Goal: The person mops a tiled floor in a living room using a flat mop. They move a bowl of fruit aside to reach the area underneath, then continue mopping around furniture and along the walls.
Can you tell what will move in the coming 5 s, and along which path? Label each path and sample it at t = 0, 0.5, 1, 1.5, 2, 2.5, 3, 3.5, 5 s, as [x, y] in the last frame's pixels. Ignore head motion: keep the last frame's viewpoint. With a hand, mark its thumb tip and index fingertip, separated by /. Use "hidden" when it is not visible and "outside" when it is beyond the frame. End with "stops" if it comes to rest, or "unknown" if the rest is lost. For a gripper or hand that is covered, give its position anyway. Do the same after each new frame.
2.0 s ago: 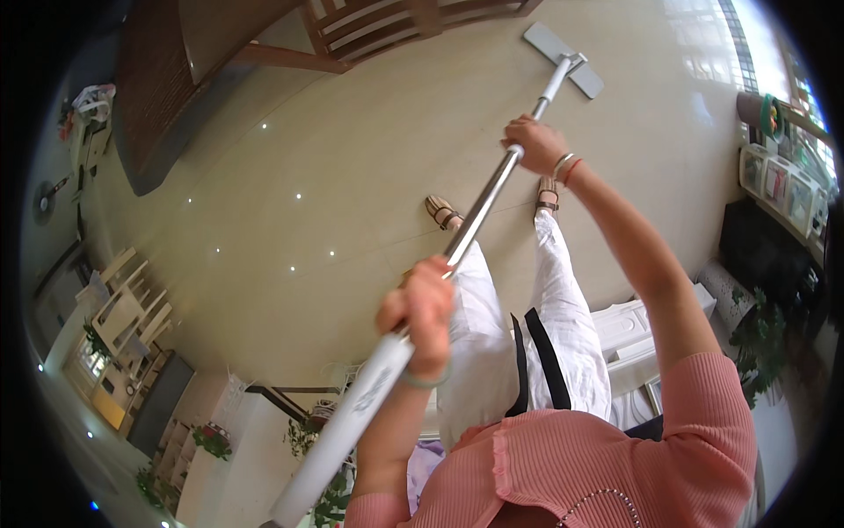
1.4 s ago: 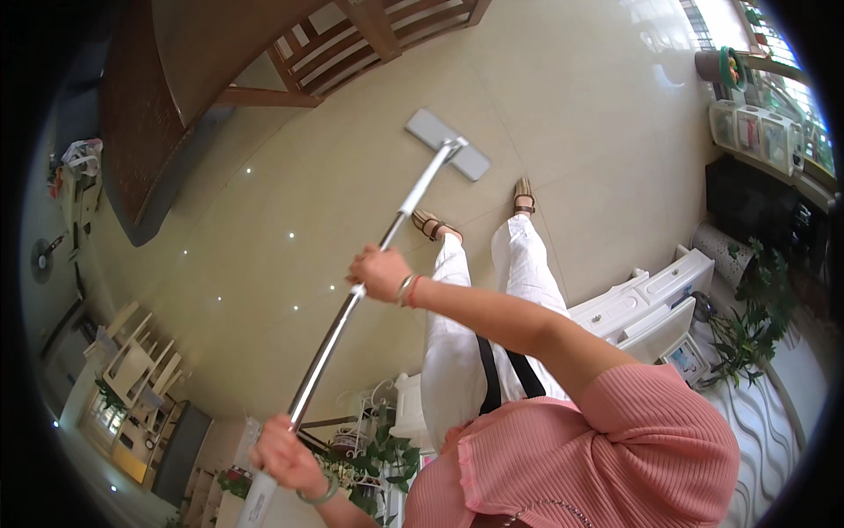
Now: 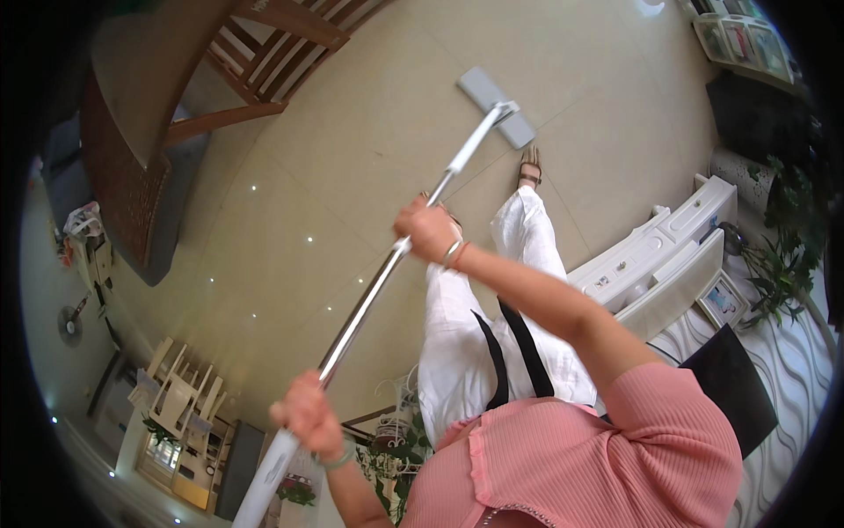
flat mop with silver and white handle: [398, 251] [407, 268] [614, 150] [441, 236] [461, 271] [644, 210] [563, 273] [419, 323] [517, 353]
left hand: [299, 410]/[304, 420] [287, 469]/[310, 476] [596, 201]/[585, 217] [312, 366]/[313, 381] [344, 482]/[366, 481] [632, 258]/[622, 271] [520, 361]/[499, 375] [335, 497]/[336, 498] [486, 455]/[461, 465]
right hand: [406, 233]/[405, 234] [408, 263]/[412, 257] [596, 145]/[598, 146] [436, 224]/[433, 224] [447, 261]/[454, 261] [616, 191]/[615, 191] [536, 246]/[539, 249] [402, 301]/[409, 300] [489, 306]/[490, 314]

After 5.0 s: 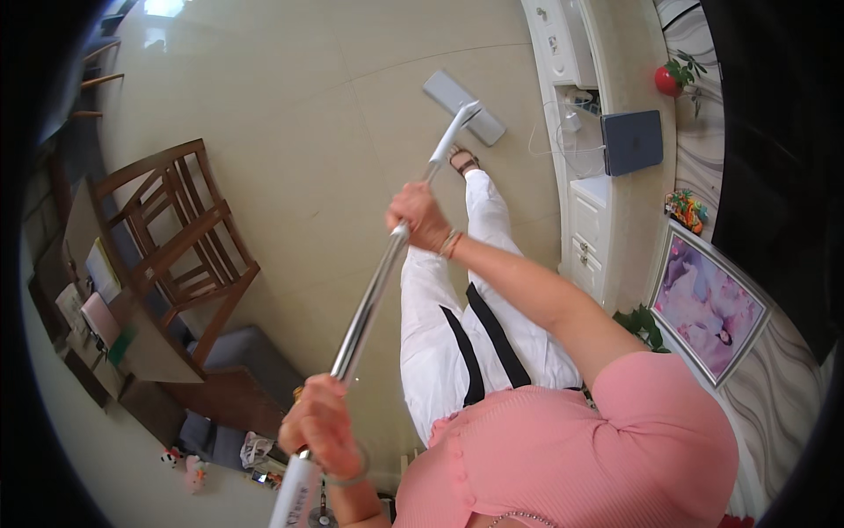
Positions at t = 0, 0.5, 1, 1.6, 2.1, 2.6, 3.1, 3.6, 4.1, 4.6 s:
flat mop with silver and white handle: [397, 238] [323, 332] [473, 162] [586, 204] [518, 291] [380, 387] [483, 352] [569, 341] [570, 353] [532, 372]
left hand: [312, 415]/[324, 438] [273, 506]/[295, 507] [424, 335]/[434, 358] [645, 363]/[612, 382] [521, 460]/[509, 469] [368, 518]/[377, 524] [457, 485]/[463, 485] [569, 446]/[563, 456] [567, 456]/[562, 460] [513, 455]/[507, 466]
right hand: [389, 220]/[399, 224] [333, 316]/[338, 313] [447, 153]/[451, 156] [523, 178]/[531, 185] [469, 262]/[477, 267] [362, 355]/[366, 356] [459, 316]/[461, 314] [532, 308]/[537, 304] [535, 326]/[540, 328] [508, 341]/[514, 346]

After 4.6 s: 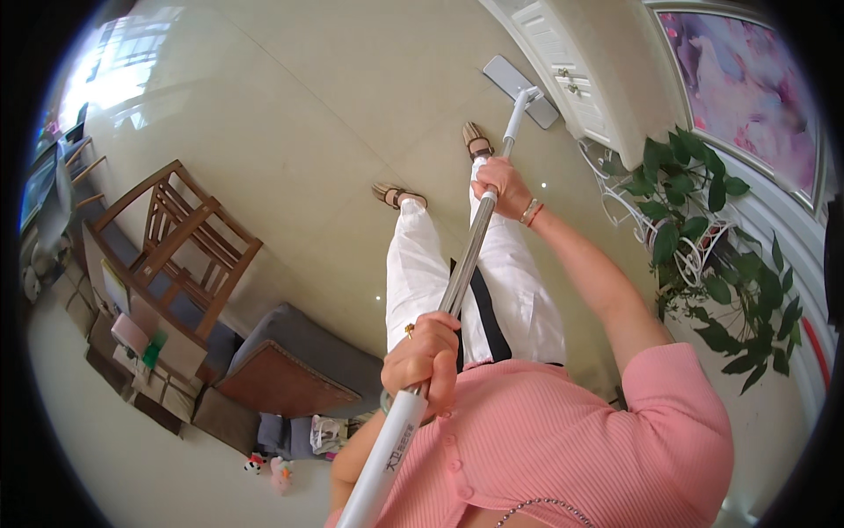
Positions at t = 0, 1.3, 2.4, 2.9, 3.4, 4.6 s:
flat mop with silver and white handle: [488, 201] [304, 200] [206, 296] [168, 194] [200, 262] [332, 379]
left hand: [446, 346]/[436, 369] [238, 360]/[242, 376] [211, 414]/[207, 432] [148, 287]/[152, 304] [197, 366]/[203, 379] [340, 483]/[357, 484]
right hand: [475, 189]/[485, 193] [340, 176]/[359, 161] [239, 265]/[244, 259] [215, 159]/[215, 142] [244, 218]/[243, 219] [370, 338]/[368, 335]

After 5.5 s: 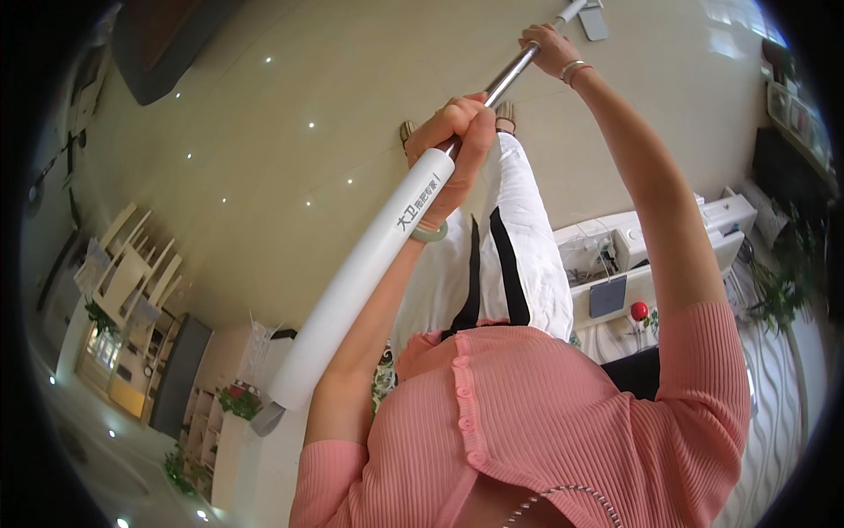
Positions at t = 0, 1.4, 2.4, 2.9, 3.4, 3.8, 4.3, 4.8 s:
flat mop with silver and white handle: [529, 51] [566, 50] [301, 191] [505, 134] [599, 66] [349, 131] [349, 131] outside
left hand: [485, 123]/[470, 142] [510, 112]/[495, 133] [214, 344]/[210, 358] [437, 261]/[415, 281] [579, 105]/[567, 115] [256, 282]/[259, 306] [264, 278]/[262, 298] outside/[239, 4]
right hand: [526, 50]/[522, 48] [548, 52]/[544, 48] [311, 174]/[311, 171] [491, 133]/[489, 128] [580, 65]/[581, 66] [365, 128]/[359, 126] [373, 127]/[368, 124] outside

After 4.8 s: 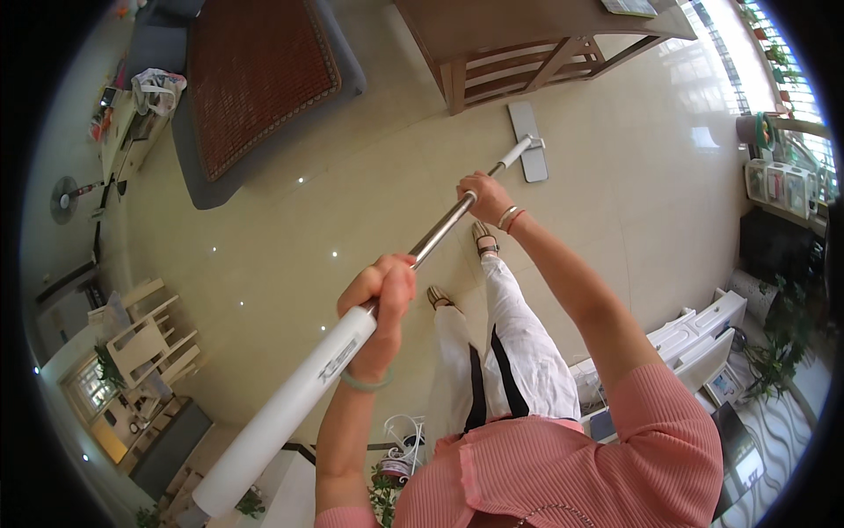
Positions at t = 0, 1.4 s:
flat mop with silver and white handle: [467, 201] [258, 133]
left hand: [397, 270]/[388, 301] [134, 197]/[125, 225]
right hand: [464, 196]/[463, 196] [305, 152]/[304, 153]

